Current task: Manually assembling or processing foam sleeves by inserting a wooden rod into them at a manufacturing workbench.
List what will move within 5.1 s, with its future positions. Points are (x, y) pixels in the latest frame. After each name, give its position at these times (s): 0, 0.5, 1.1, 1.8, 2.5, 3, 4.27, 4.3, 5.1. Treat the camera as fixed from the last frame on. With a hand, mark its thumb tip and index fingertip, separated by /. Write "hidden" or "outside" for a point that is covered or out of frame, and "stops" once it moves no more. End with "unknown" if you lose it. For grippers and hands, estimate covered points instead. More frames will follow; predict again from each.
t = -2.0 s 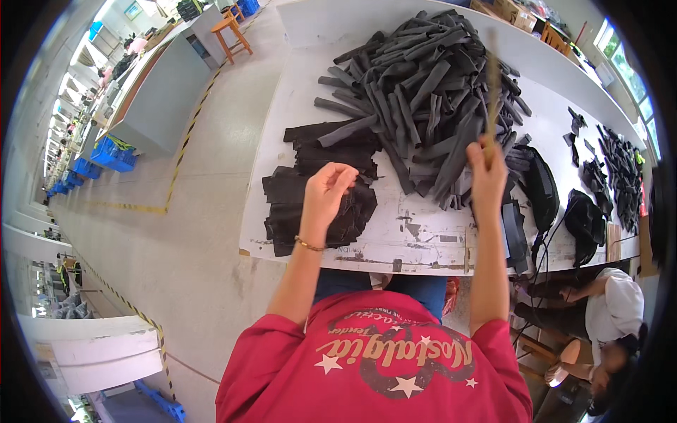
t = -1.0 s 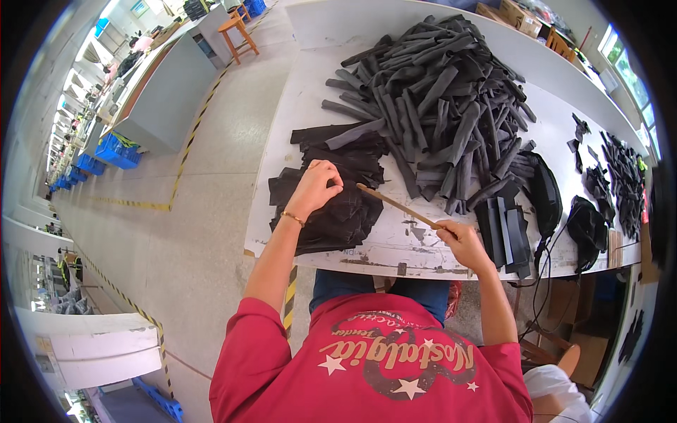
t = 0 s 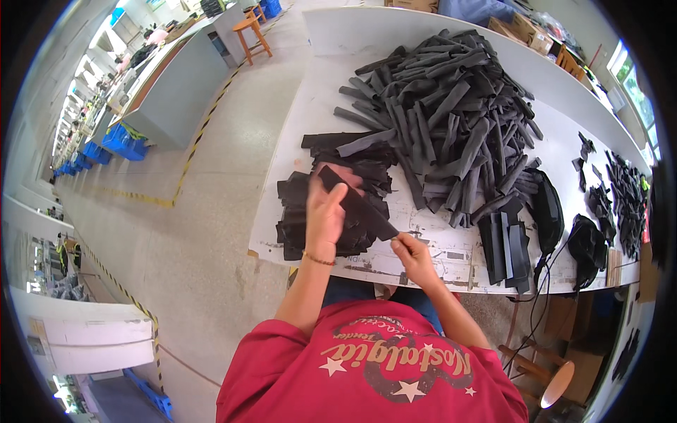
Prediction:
flat wooden rod: (365, 211) (377, 245) (390, 252) (424, 166) (517, 107) (451, 148) (413, 218) (413, 217) (373, 228)
dark gray foam sleeve: (359, 203) (360, 213) (369, 211) (394, 220) (459, 183) (418, 231) (476, 168) stops
dark gray foam sleeve: hidden hidden hidden (321, 196) (321, 196) (321, 196) (332, 194) (332, 193) (362, 211)
left hand: (342, 183)/(333, 173) (349, 185)/(359, 190) (366, 190)/(382, 201) (366, 186)/(372, 184) (417, 280)/(413, 291) (419, 204)/(421, 203) (355, 188)/(355, 187) (357, 189)/(358, 188) (351, 185)/(360, 190)
right hand: (395, 243)/(394, 242) (392, 275)/(389, 273) (410, 287)/(405, 291) (412, 229)/(412, 226) (498, 145)/(488, 155) (433, 206)/(436, 205) (455, 241)/(452, 237) (453, 240)/(450, 236) (386, 257)/(386, 257)

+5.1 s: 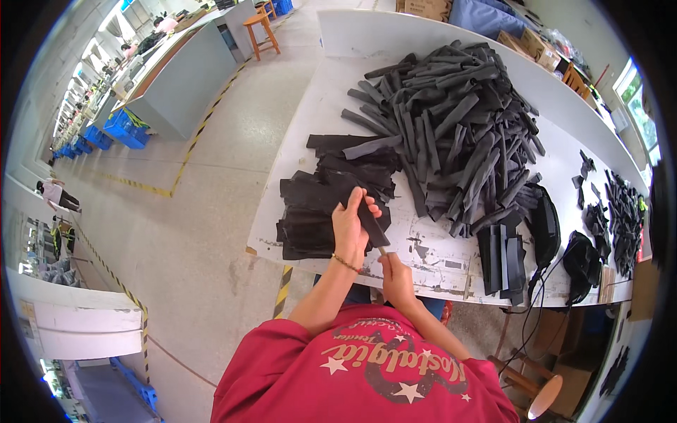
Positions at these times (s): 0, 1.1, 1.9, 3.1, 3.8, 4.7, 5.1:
flat wooden rod: (373, 231) (393, 331) (495, 161) (440, 170) (557, 156) (406, 226) (369, 212)
dark gray foam sleeve: (365, 214) (357, 208) (443, 227) (420, 237) (497, 186) hidden hidden
dark gray foam sleeve: hidden hidden (326, 197) (326, 197) (326, 197) (333, 197) (366, 211)
left hand: (355, 187)/(363, 192) (327, 162)/(337, 165) (427, 257)/(423, 272) (422, 205)/(425, 213) (420, 268)/(414, 279) (361, 199)/(361, 196) (359, 192)/(356, 184)
right hand: (385, 260)/(385, 261) (435, 340)/(438, 345) (457, 210)/(454, 217) (434, 226)/(432, 231) (521, 173)/(512, 178) (438, 249)/(436, 243) (401, 248)/(396, 235)

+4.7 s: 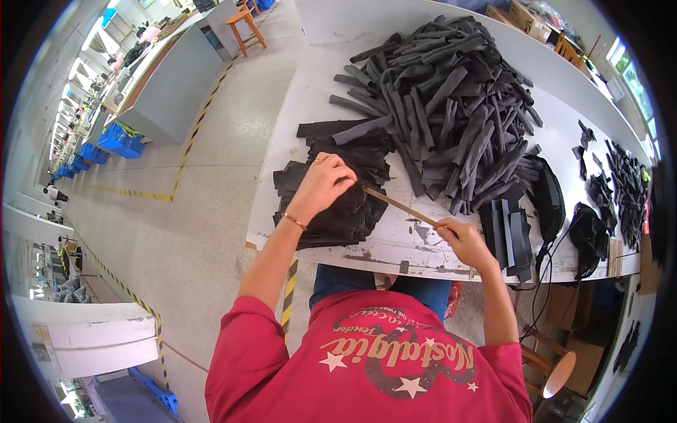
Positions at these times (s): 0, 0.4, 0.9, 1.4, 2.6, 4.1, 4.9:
flat wooden rod: (404, 208) (365, 197) (380, 235) (433, 249) (488, 98) (407, 200) (367, 197)
dark gray foam sleeve: (326, 185) (359, 196) (361, 203) (361, 193) (445, 180) (479, 148) (479, 148)
dark gray foam sleeve: hidden hidden hidden hidden (318, 186) (322, 181) (360, 189)
left hand: (355, 184)/(354, 181) (351, 178)/(347, 170) (348, 164)/(357, 173) (306, 141)/(324, 150) (415, 249)/(412, 255) (347, 176)/(348, 171) (356, 176)/(366, 179)
right hand: (439, 230)/(436, 224) (400, 231)/(394, 218) (393, 267)/(391, 265) (437, 295)/(435, 292) (484, 152)/(475, 161) (447, 223)/(446, 218) (389, 234)/(386, 232)

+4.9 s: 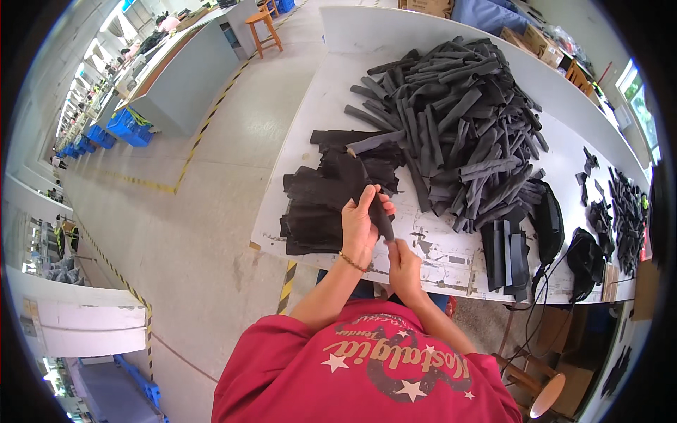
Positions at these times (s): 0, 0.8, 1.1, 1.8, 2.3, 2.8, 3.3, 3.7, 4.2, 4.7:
flat wooden rod: (376, 207) (426, 251) (400, 175) (547, 142) (529, 128) (467, 139) (527, 113) (416, 207) (396, 209) (374, 208)
dark gray foam sleeve: (371, 199) (355, 183) (395, 207) (476, 204) (464, 209) (427, 227) (495, 166) (484, 172) stops
dark gray foam sleeve: hidden hidden (331, 191) (331, 191) (331, 191) (331, 191) (331, 191) (331, 189) (381, 205) (372, 203)
left hand: (368, 185)/(377, 189) (318, 139)/(334, 149) (374, 172)/(383, 182) (433, 260)/(427, 269) (440, 254)/(439, 264) (431, 193)/(433, 193) (375, 175)/(374, 172) (357, 190)/(357, 186) (401, 216)/(402, 210) (365, 186)/(375, 189)
right hand: (394, 245)/(392, 242) (423, 295)/(426, 290) (405, 221)/(412, 216) (506, 164)/(500, 165) (500, 160)/(492, 164) (451, 193)/(447, 199) (515, 159)/(519, 153) (453, 236)/(452, 230) (422, 233)/(419, 222) (392, 254)/(392, 241)

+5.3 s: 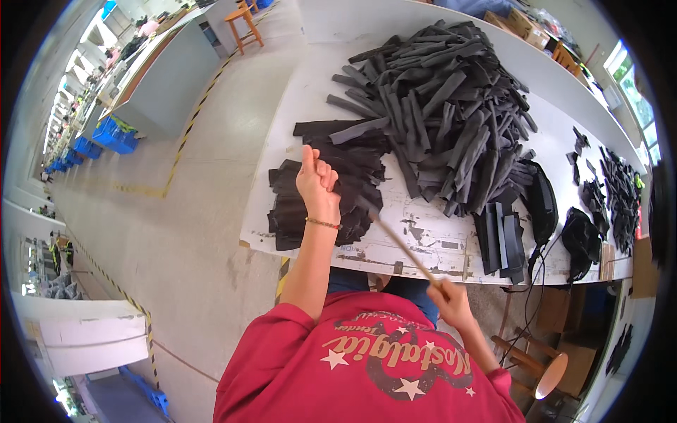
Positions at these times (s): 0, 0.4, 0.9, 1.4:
flat wooden rod: (402, 244) (419, 145) (482, 106) (448, 123)
dark gray foam sleeve: (344, 190) (384, 198) (435, 199) (399, 209)
left hand: (307, 148)/(319, 154) (346, 157)/(354, 159) (421, 240)/(420, 252) (411, 176)/(413, 174)
right hand: (427, 291)/(427, 290) (401, 205)/(405, 206) (458, 155)/(452, 160) (429, 179)/(424, 190)

